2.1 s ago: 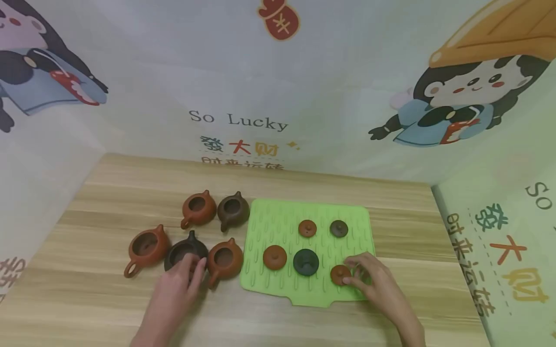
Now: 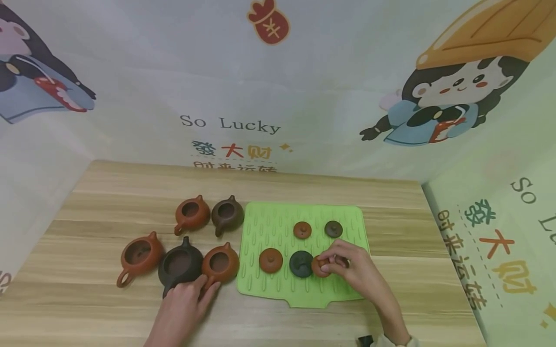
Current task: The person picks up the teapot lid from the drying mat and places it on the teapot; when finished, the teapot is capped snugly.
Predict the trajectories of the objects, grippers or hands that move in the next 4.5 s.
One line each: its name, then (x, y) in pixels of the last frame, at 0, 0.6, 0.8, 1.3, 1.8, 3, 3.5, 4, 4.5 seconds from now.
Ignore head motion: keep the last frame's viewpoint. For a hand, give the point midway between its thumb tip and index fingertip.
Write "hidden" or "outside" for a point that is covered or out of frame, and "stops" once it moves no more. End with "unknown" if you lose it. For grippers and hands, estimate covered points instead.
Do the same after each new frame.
orange-red clay teapot lid: (321, 266) (277, 265) (258, 263) (224, 262) stops
left hand: (211, 281) (211, 281) (211, 281) (212, 281) (212, 281) (212, 281) (202, 276) (143, 261) (171, 275)
right hand: (309, 259) (269, 258) (251, 255) (221, 254) (215, 253) (217, 253) (249, 241) (302, 250) (296, 259)

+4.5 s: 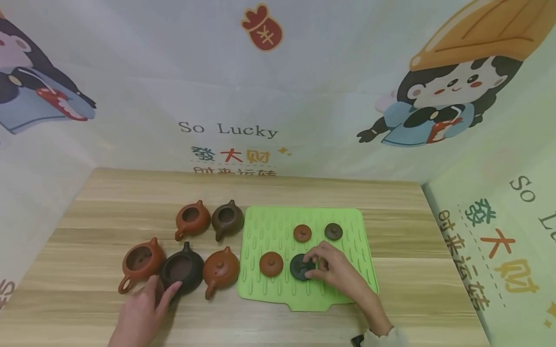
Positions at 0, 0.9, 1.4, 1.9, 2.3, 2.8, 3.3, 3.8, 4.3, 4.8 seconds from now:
black clay teapot lid: (302, 267) (298, 268) (273, 264) (242, 268) (214, 268) (183, 267) stops
right hand: (296, 262) (290, 262) (268, 259) (238, 262) (211, 260) (185, 256) (181, 253) (179, 257) stops

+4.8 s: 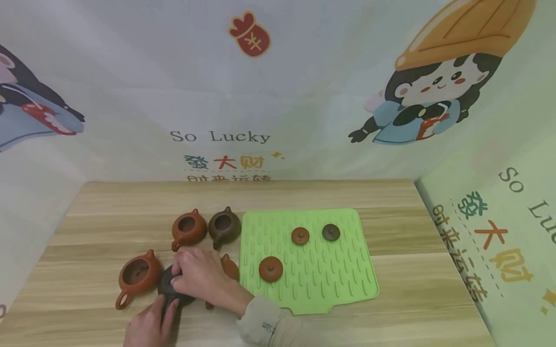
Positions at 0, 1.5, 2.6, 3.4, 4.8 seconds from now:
large red clay teapot lid: (270, 269) (270, 269) (269, 271) (240, 267) (144, 271)
left hand: (173, 294) (112, 289) (131, 286) (130, 288) (128, 290)
right hand: (178, 270) (253, 258) (259, 264) (233, 259) (143, 259)

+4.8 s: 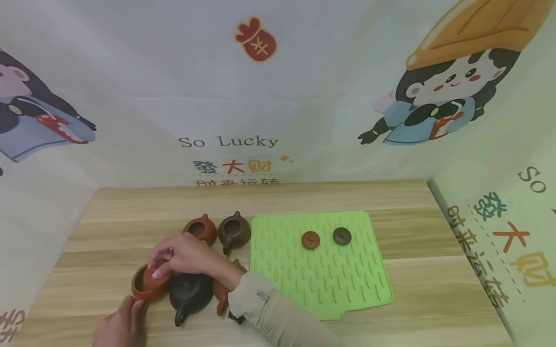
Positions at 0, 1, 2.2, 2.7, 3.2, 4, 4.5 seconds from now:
left hand: (141, 294) (142, 294) (143, 292) (143, 292) (143, 293) (210, 243) (224, 238)
right hand: (154, 263) (143, 271) (146, 269) (144, 262) (235, 228) (334, 226) (332, 231)

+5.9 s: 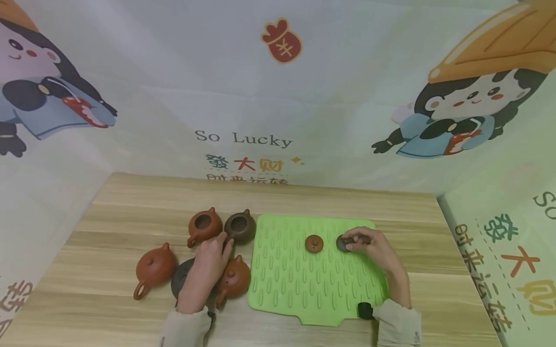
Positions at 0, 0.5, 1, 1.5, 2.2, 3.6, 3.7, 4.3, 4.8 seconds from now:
dark brown clay teapot lid: (345, 243) (344, 241) (331, 236) (309, 236) (283, 233) (241, 225) stops
right hand: (334, 237) (333, 234) (320, 230) (300, 229) (275, 226) (234, 220) stops

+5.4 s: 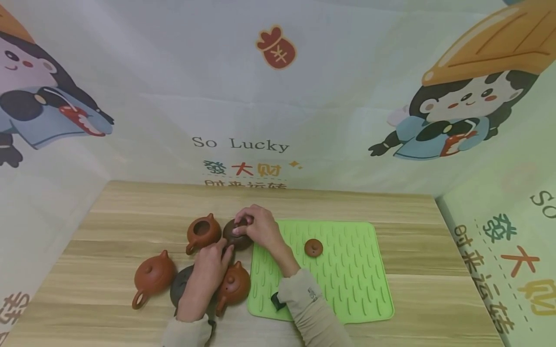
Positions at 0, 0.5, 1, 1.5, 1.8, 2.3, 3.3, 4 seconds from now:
left hand: (227, 243) (227, 243) (227, 243) (228, 242) (228, 242) (227, 242) (217, 236) (186, 243)
right hand: (231, 223) (232, 223) (232, 223) (237, 220) (281, 218) (309, 233) (305, 239) (303, 241)

